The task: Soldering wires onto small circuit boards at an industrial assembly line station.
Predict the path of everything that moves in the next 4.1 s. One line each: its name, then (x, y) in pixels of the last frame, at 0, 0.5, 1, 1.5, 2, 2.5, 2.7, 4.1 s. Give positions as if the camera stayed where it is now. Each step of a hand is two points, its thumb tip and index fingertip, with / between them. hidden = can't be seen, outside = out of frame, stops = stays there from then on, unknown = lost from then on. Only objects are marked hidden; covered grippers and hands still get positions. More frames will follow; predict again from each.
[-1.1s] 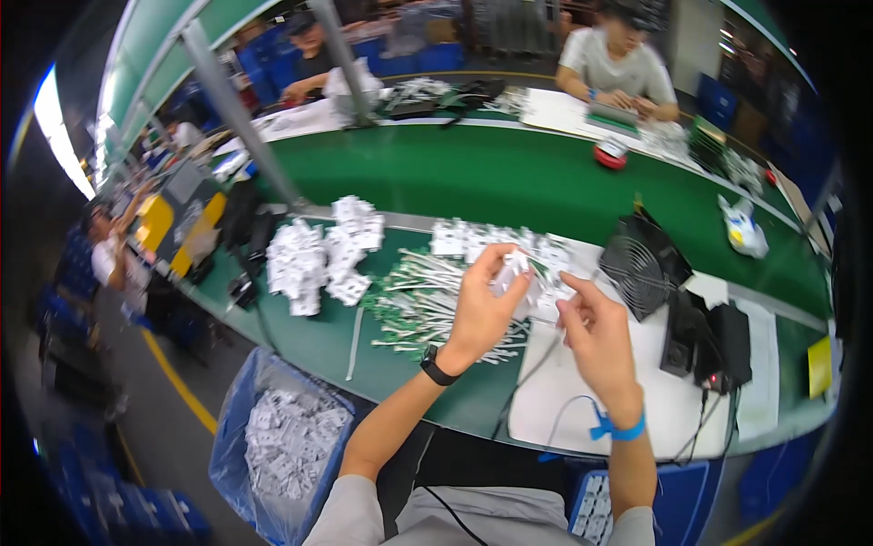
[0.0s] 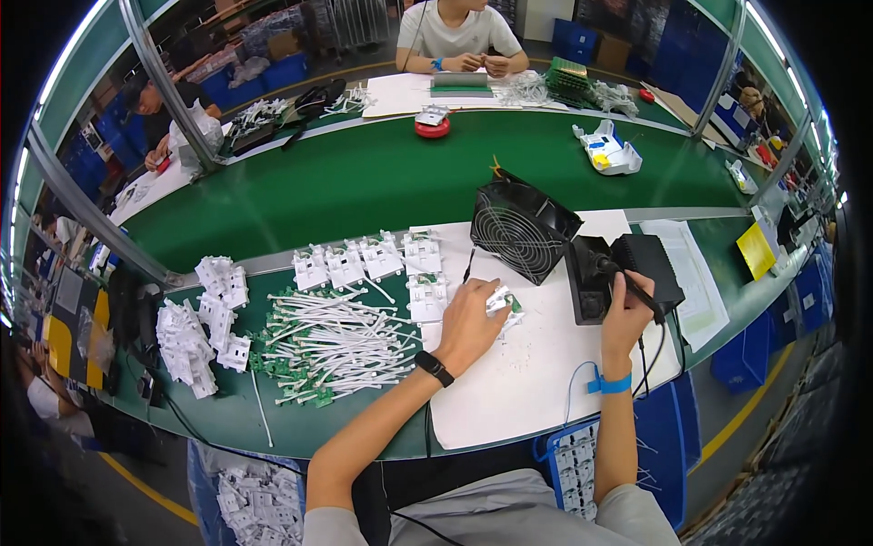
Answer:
black soldering iron: (625, 278) (589, 321) (573, 331) (571, 332) (584, 335) (576, 341) (569, 345) (576, 334)
left hand: (506, 311)/(497, 285) (492, 333)/(500, 298) (485, 341)/(504, 316) (487, 341)/(503, 316) (489, 342)/(506, 311) (482, 338)/(501, 311) (479, 340)/(500, 315) (499, 340)/(492, 311)
right hand: (620, 277)/(625, 273) (585, 318)/(592, 317) (569, 327)/(576, 324) (565, 331)/(574, 326) (585, 330)/(592, 333) (576, 334)/(580, 336) (565, 340)/(573, 339) (571, 331)/(578, 331)

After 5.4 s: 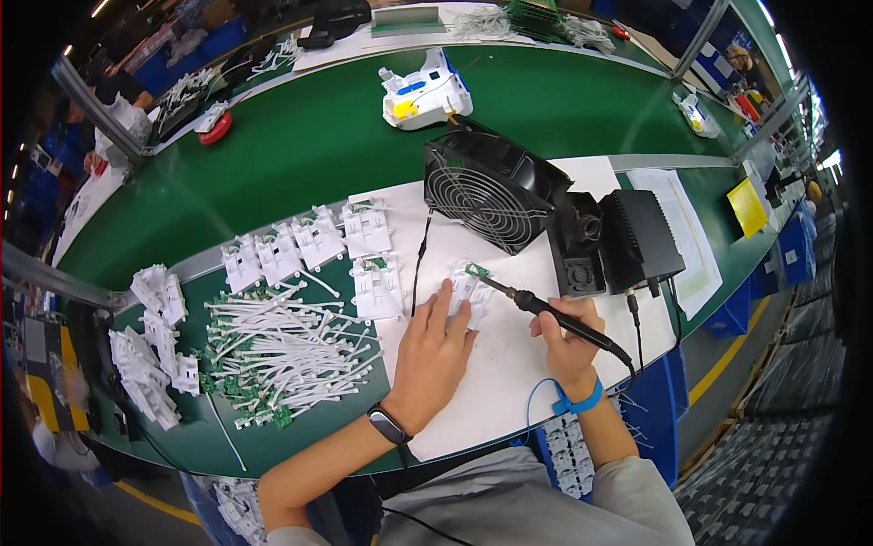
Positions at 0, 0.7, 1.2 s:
right hand: (539, 313)/(550, 304) (530, 309)/(540, 304) (560, 307)/(567, 304)

